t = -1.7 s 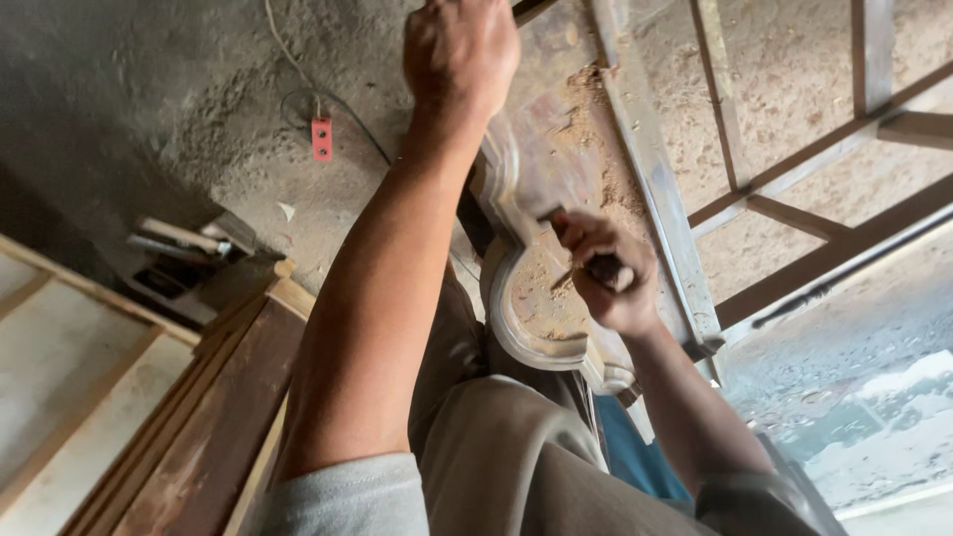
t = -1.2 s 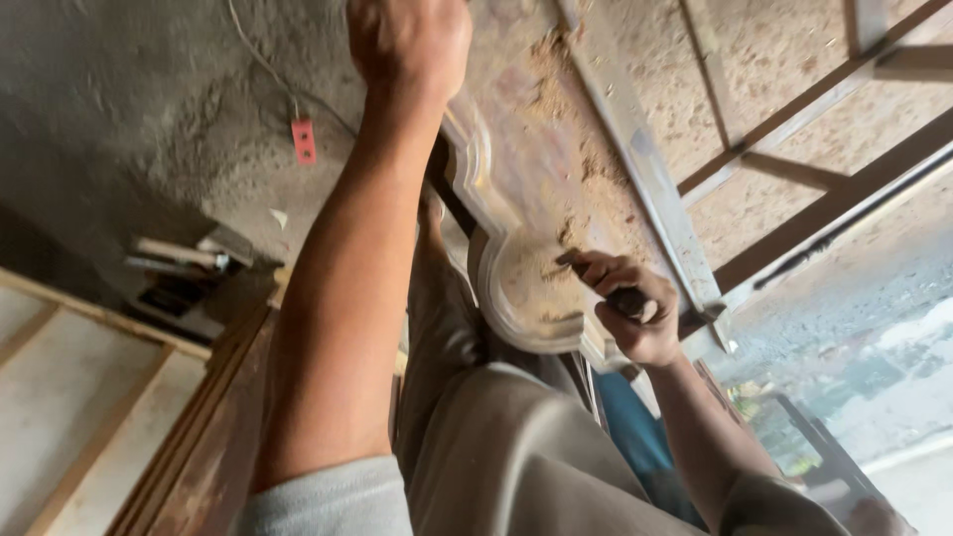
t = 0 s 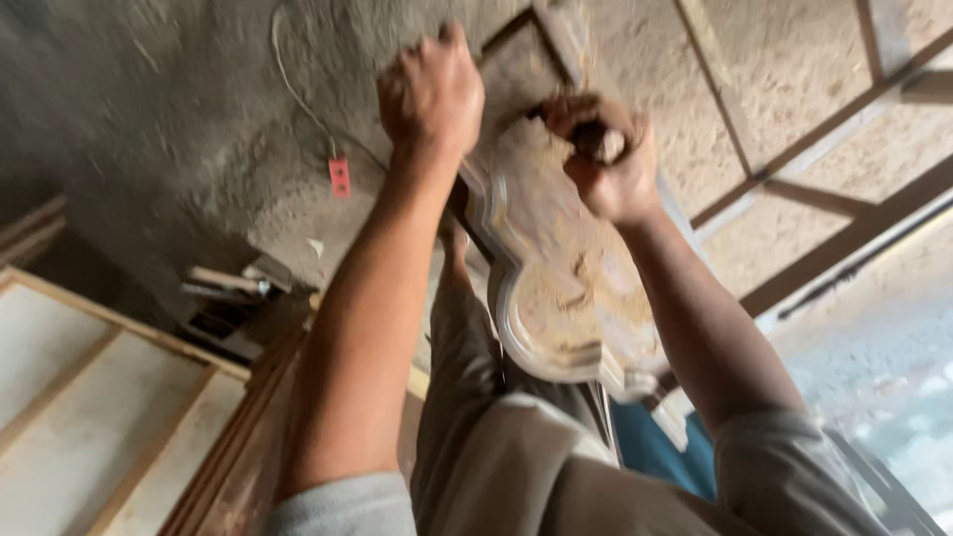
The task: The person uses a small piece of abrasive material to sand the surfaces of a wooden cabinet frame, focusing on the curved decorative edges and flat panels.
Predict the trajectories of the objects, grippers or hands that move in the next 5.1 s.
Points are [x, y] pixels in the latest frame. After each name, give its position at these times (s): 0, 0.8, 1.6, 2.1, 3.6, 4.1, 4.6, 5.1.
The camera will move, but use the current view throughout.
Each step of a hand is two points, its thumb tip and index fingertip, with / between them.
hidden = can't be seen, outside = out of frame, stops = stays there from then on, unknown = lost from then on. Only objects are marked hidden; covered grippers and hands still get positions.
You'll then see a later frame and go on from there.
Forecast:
wooden-handled scraper: [582, 134] [584, 151] [642, 346] hidden [659, 234] [641, 126] [597, 139] [602, 143]
left hand: [453, 46]/[451, 48] [454, 53]/[444, 36] [539, 140]/[536, 79] [582, 172]/[555, 96] [498, 54]/[472, 126] [475, 30]/[442, 67] [479, 45]/[459, 91] [484, 47]/[463, 86]
right hand: [586, 164]/[572, 142] [576, 178]/[566, 161] [612, 320]/[615, 293] [521, 203]/[517, 172] [608, 180]/[618, 159] [610, 145]/[625, 126] [573, 148]/[580, 138] [579, 154]/[586, 145]

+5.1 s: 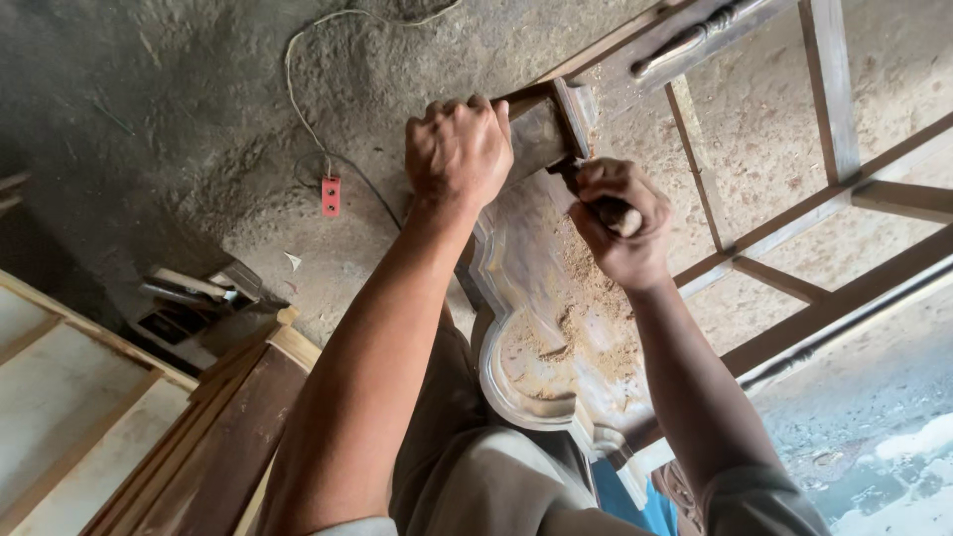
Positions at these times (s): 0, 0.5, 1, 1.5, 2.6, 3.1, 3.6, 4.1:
wooden-handled scraper: [600, 201] [607, 215] [598, 185] [604, 196] [621, 213] [593, 207] [583, 192] [613, 238]
right hand: [578, 208]/[586, 201] [587, 219]/[594, 213] [579, 204]/[592, 188] [579, 203]/[594, 196] [595, 220]/[597, 204] [569, 212]/[578, 197] [566, 208]/[570, 195] [594, 253]/[602, 237]

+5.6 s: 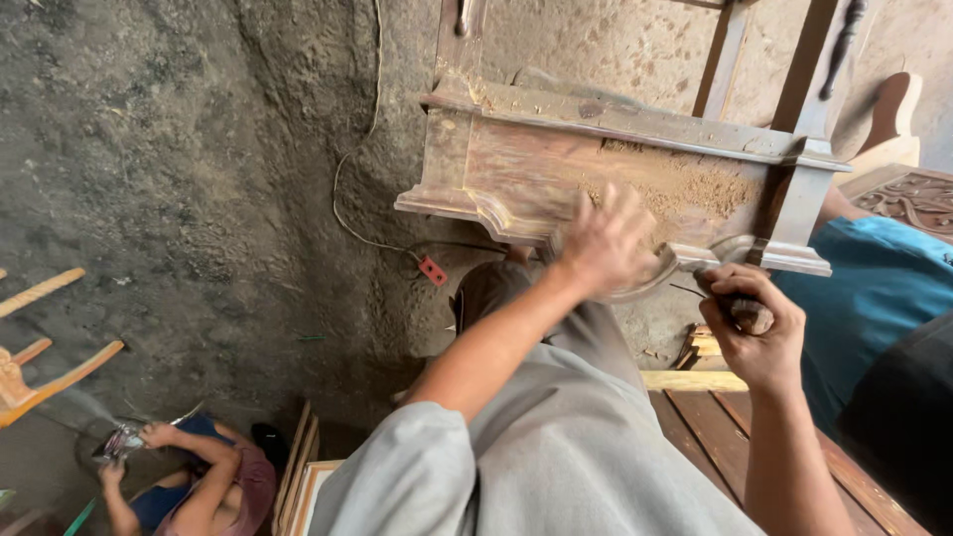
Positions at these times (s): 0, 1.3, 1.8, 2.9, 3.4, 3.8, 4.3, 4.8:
wooden-handled scraper: [734, 305] [495, 159] [532, 152] [502, 163] [499, 164] [547, 174] [547, 161] [571, 173]
left hand: [640, 240]/[637, 218] [426, 133]/[409, 142] [417, 131]/[407, 141] [445, 141]/[411, 142] [442, 140]/[408, 137] [444, 141]/[412, 142] [451, 140]/[407, 137] [457, 143]/[421, 153]
right hand: [703, 303]/[714, 291] [482, 170]/[477, 160] [521, 175]/[516, 167] [506, 185]/[500, 175] [512, 183]/[503, 176] [543, 189]/[531, 182] [547, 181]/[536, 171] [569, 192]/[560, 182]

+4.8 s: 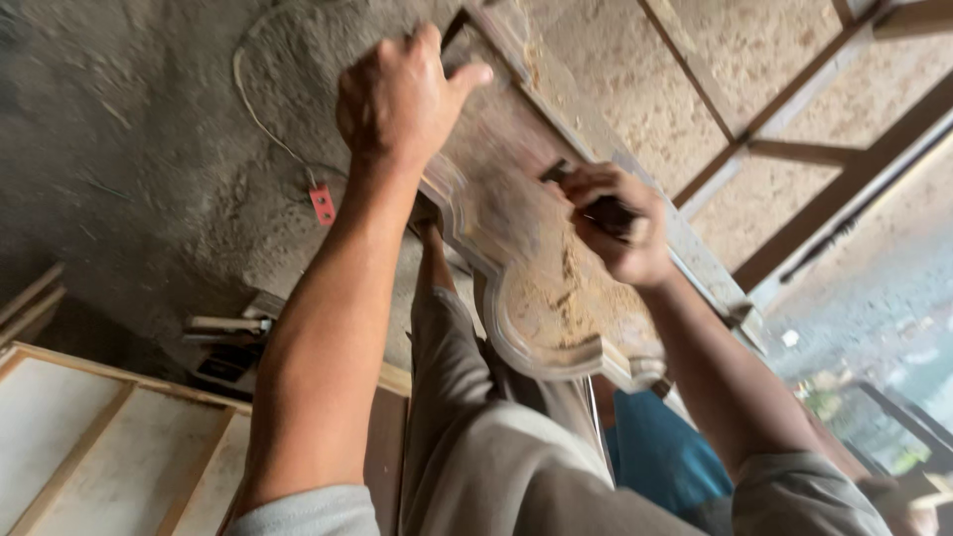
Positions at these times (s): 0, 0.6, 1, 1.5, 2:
wooden-handled scraper: [599, 205] [545, 114] [562, 140] [563, 151] [688, 261]
right hand: [579, 224]/[582, 208] [536, 131]/[534, 118] [544, 160]/[543, 138] [545, 159]/[554, 139] [667, 275]/[675, 253]

